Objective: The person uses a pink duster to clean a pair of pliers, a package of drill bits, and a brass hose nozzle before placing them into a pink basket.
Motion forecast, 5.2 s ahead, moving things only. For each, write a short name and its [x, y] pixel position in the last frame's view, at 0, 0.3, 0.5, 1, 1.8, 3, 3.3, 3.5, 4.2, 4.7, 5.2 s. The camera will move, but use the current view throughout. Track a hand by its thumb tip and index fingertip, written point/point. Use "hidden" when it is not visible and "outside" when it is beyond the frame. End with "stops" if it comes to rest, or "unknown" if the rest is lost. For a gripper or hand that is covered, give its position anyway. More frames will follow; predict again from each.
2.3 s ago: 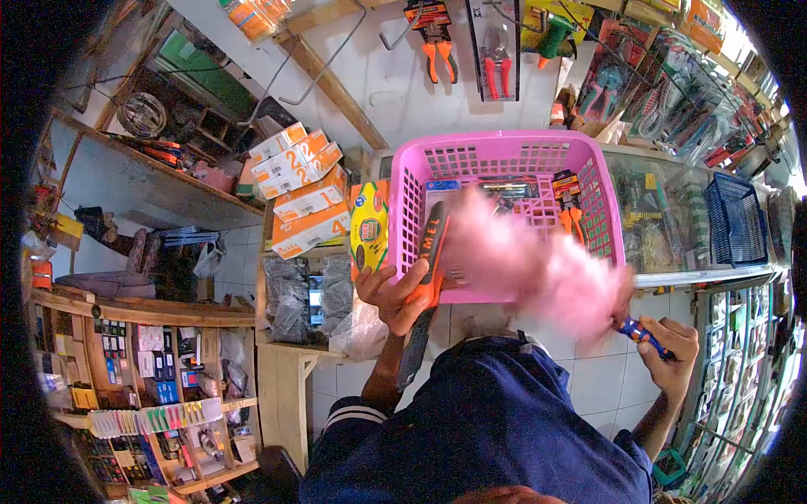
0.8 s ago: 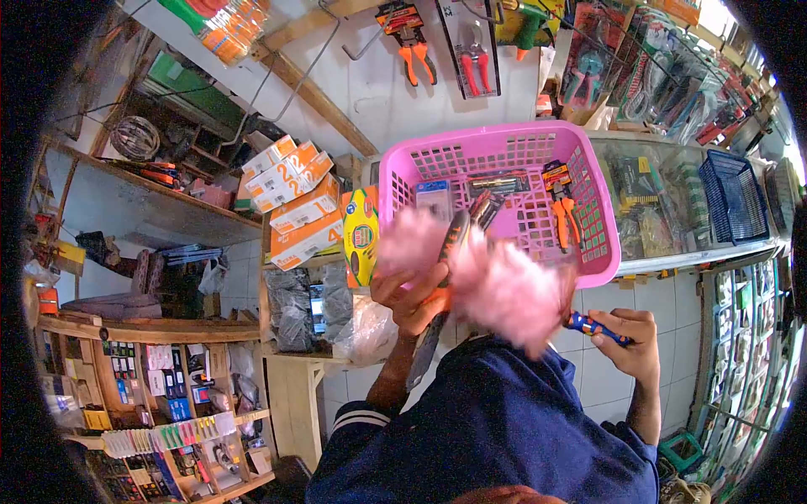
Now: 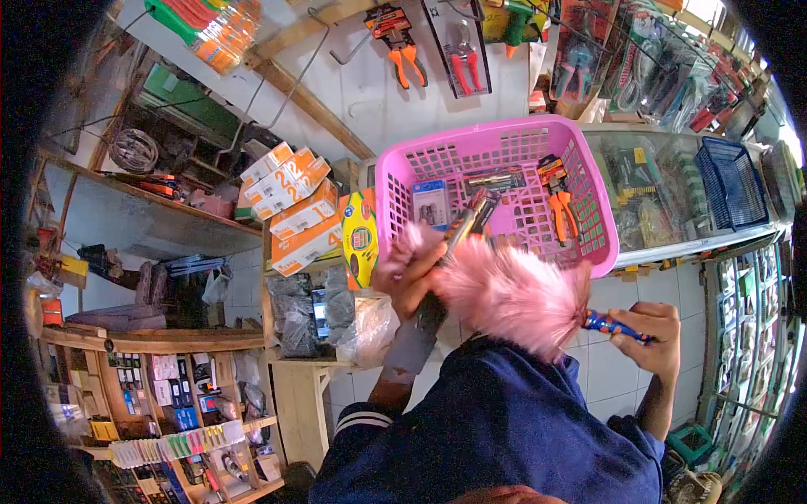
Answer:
pink feather duster with blue handle: [513, 294] [563, 274] [561, 266] [551, 261] [561, 280] [517, 219] [529, 273] [563, 180] [504, 250] [505, 261] [507, 282]
orange-handled pliers on a card: [429, 312] [467, 272] [461, 268] [463, 282] [468, 272] [444, 250] [448, 242] [446, 243] [436, 267] [441, 279] [452, 227]
left hand: [449, 274]/[438, 262] [496, 300]/[479, 258] [495, 303]/[487, 261] [471, 302]/[479, 274] [459, 284]/[476, 273] [419, 245]/[457, 251] [419, 245]/[458, 250] [417, 244]/[456, 248] [401, 246]/[432, 236] [419, 244]/[444, 229] [423, 243]/[460, 233]
right hand: [613, 342]/[614, 312] [651, 281]/[648, 257] [654, 261]/[645, 234] [650, 249]/[638, 228] [651, 270]/[641, 249] [612, 279]/[610, 259] [597, 288]/[595, 266] [627, 266]/[624, 250] [596, 296]/[588, 282] [599, 309]/[593, 296] [602, 314]/[593, 300]

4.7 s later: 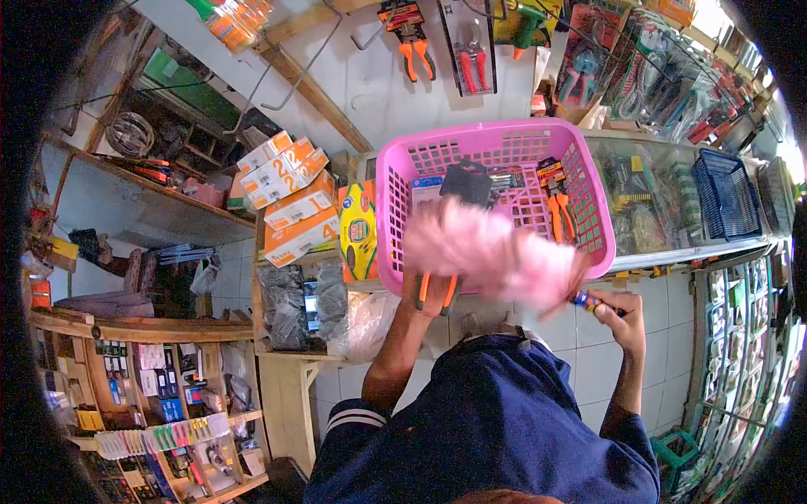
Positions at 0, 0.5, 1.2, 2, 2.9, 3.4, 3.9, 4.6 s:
pink feather duster with blue handle: [504, 258] [505, 279] [498, 325] [524, 264] [519, 302] [545, 231] [584, 189] [490, 245]
orange-handled pliers on a card: [440, 273] [454, 221] [450, 238] [450, 243] [457, 236] [459, 246] [463, 241] [439, 239]
left hand: [420, 238]/[445, 223] [425, 236]/[462, 228] [424, 226]/[462, 228] [452, 237]/[449, 211] [445, 233]/[463, 224] [449, 227]/[454, 212] [467, 242]/[455, 214] [443, 238]/[426, 213]
right hand: [595, 309]/[590, 296] [598, 314]/[590, 300] [602, 320]/[594, 305] [620, 305]/[617, 287] [622, 314]/[618, 298] [632, 301]/[635, 280] [632, 298]/[637, 276] [547, 338]/[550, 316]

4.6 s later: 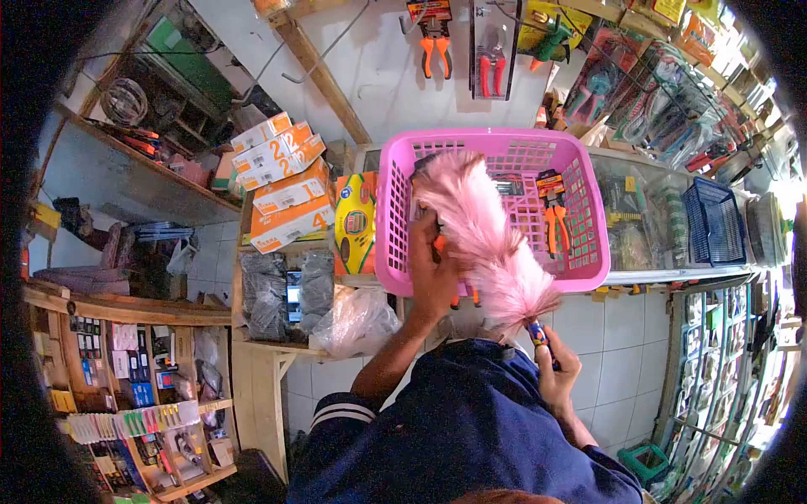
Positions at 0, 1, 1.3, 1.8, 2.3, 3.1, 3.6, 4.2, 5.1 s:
pink feather duster with blue handle: [492, 249] [475, 220] [470, 249] [465, 225] [465, 217] [486, 246] [554, 223] [542, 243] [563, 286]
orange-handled pliers on a card: [446, 239] [438, 233] [409, 224] [422, 240] [423, 245] [413, 248] [439, 270] [450, 273] [445, 318]
left hand: [450, 238]/[436, 211] [455, 234]/[417, 196] [439, 239]/[401, 197] [439, 244]/[399, 202] [441, 252]/[404, 207] [393, 233]/[414, 224] [414, 255]/[459, 267] [451, 304]/[463, 260] [448, 337]/[459, 330]
right hand: [542, 345]/[546, 324] [512, 324]/[514, 303] [508, 341]/[511, 320] [502, 325]/[502, 303] [508, 318]/[506, 293] [546, 335]/[539, 311] [612, 313]/[603, 290] [623, 308]/[617, 288] [648, 274]/[637, 262]

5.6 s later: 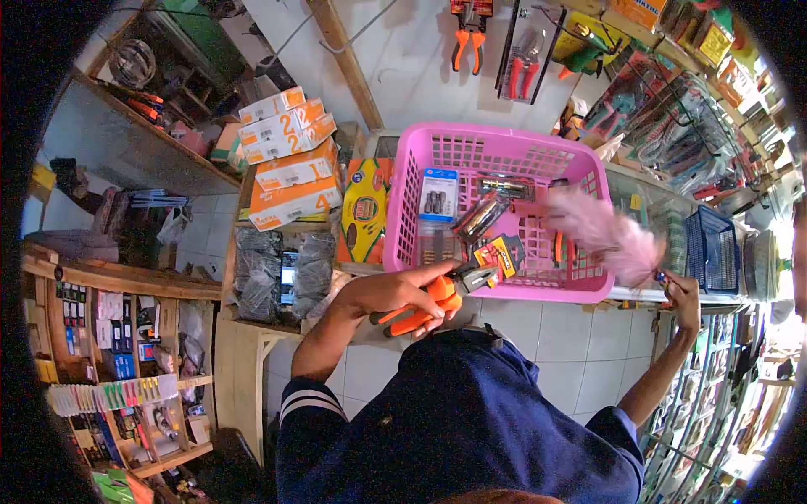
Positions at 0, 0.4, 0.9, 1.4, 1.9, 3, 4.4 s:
pink feather duster with blue handle: [614, 241] [542, 265] [531, 256] [508, 261] [532, 243] [509, 270] [508, 278]
orange-handled pliers on a card: [454, 289] [469, 298] [475, 279] [457, 267] [456, 244] [442, 237] [446, 228]
left hand: [441, 315]/[468, 269] [464, 315]/[472, 318] [466, 307]/[485, 303] [464, 265]/[483, 245] [448, 264]/[470, 234] [415, 208]/[457, 211] [425, 218]/[465, 227]
right hand: [671, 285]/[664, 275] [620, 293]/[614, 282] [611, 299]/[602, 287] [601, 310]/[598, 292] [597, 313]/[597, 296] [588, 321]/[582, 307] [591, 329]/[585, 313]

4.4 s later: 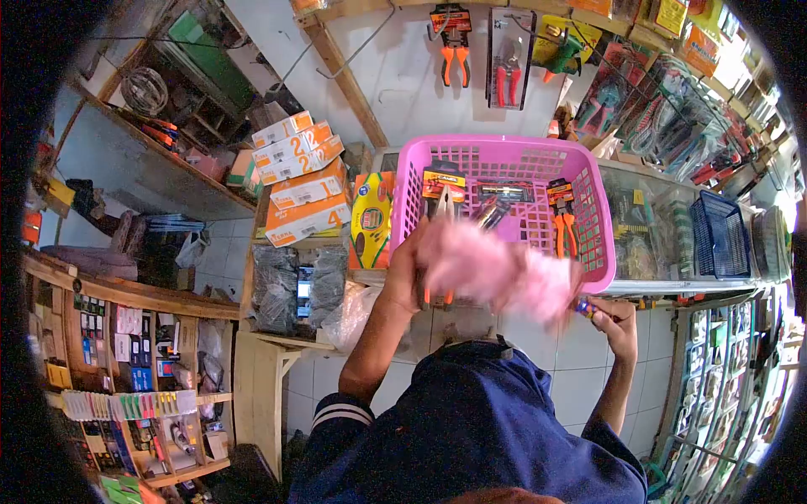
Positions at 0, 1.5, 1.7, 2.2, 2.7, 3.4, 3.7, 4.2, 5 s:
pink feather duster with blue handle: [508, 275] [488, 260] [473, 278] [471, 247] [487, 259] [480, 298] [485, 274] [488, 289] [514, 274]
orange-handled pliers on a card: [441, 227] [439, 260] [444, 225] [433, 268] [421, 269] [435, 220] [428, 230] [440, 219] [430, 261]
left hand: [421, 218]/[460, 225] [411, 239]/[424, 249] [422, 236]/[459, 238] [416, 233]/[442, 236] [402, 242]/[438, 241] [444, 246]/[446, 219] [424, 223]/[450, 219] [427, 232]/[440, 209] [418, 239]/[447, 254]
right hand: [594, 317]/[587, 303] [560, 316]/[552, 304] [555, 313]/[546, 303] [550, 303]/[544, 289] [561, 314]/[555, 301] [566, 334]/[559, 321] [573, 321]/[564, 308] [580, 329]/[574, 315] [600, 312]/[595, 297]

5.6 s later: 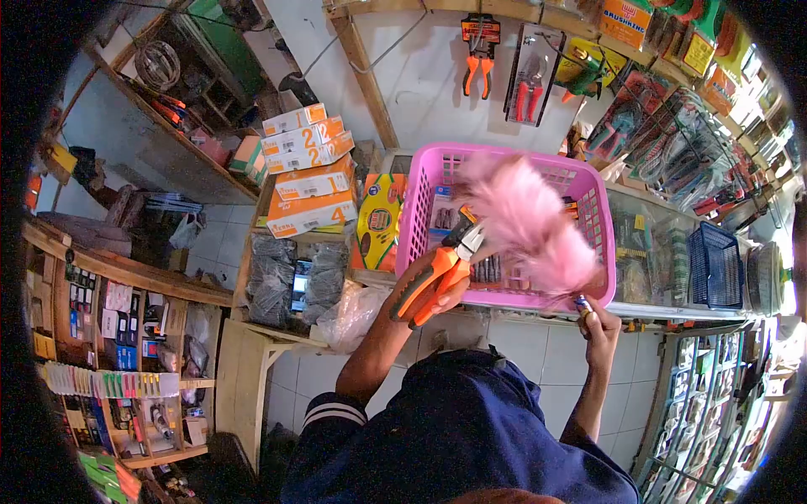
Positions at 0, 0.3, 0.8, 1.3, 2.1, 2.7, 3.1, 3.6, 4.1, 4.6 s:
pink feather duster with blue handle: [538, 234] [501, 256] [485, 274] [498, 242] [450, 271] [408, 306] [399, 346] [370, 304] [333, 312] [371, 321]
orange-handled pliers on a card: [456, 255] [439, 266] [443, 240] [438, 245] [398, 285] [341, 283] [324, 294] [314, 313] [322, 332] [290, 318]
left hand: [435, 245]/[461, 271] [424, 242]/[458, 257] [413, 225]/[456, 217] [423, 228]/[468, 219] [372, 240]/[424, 228] [331, 285]/[352, 256] [305, 289]/[325, 272] [277, 309]/[289, 284] [282, 312]/[294, 279] [258, 321]/[271, 272]
right hand: [587, 316]/[579, 303] [579, 321]/[573, 306] [560, 328]/[554, 317] [565, 318]/[559, 305] [538, 322]/[532, 310] [508, 325]/[505, 311] [498, 343]/[490, 325] [458, 344]/[451, 332] [430, 352]/[424, 338] [452, 363]/[448, 348]

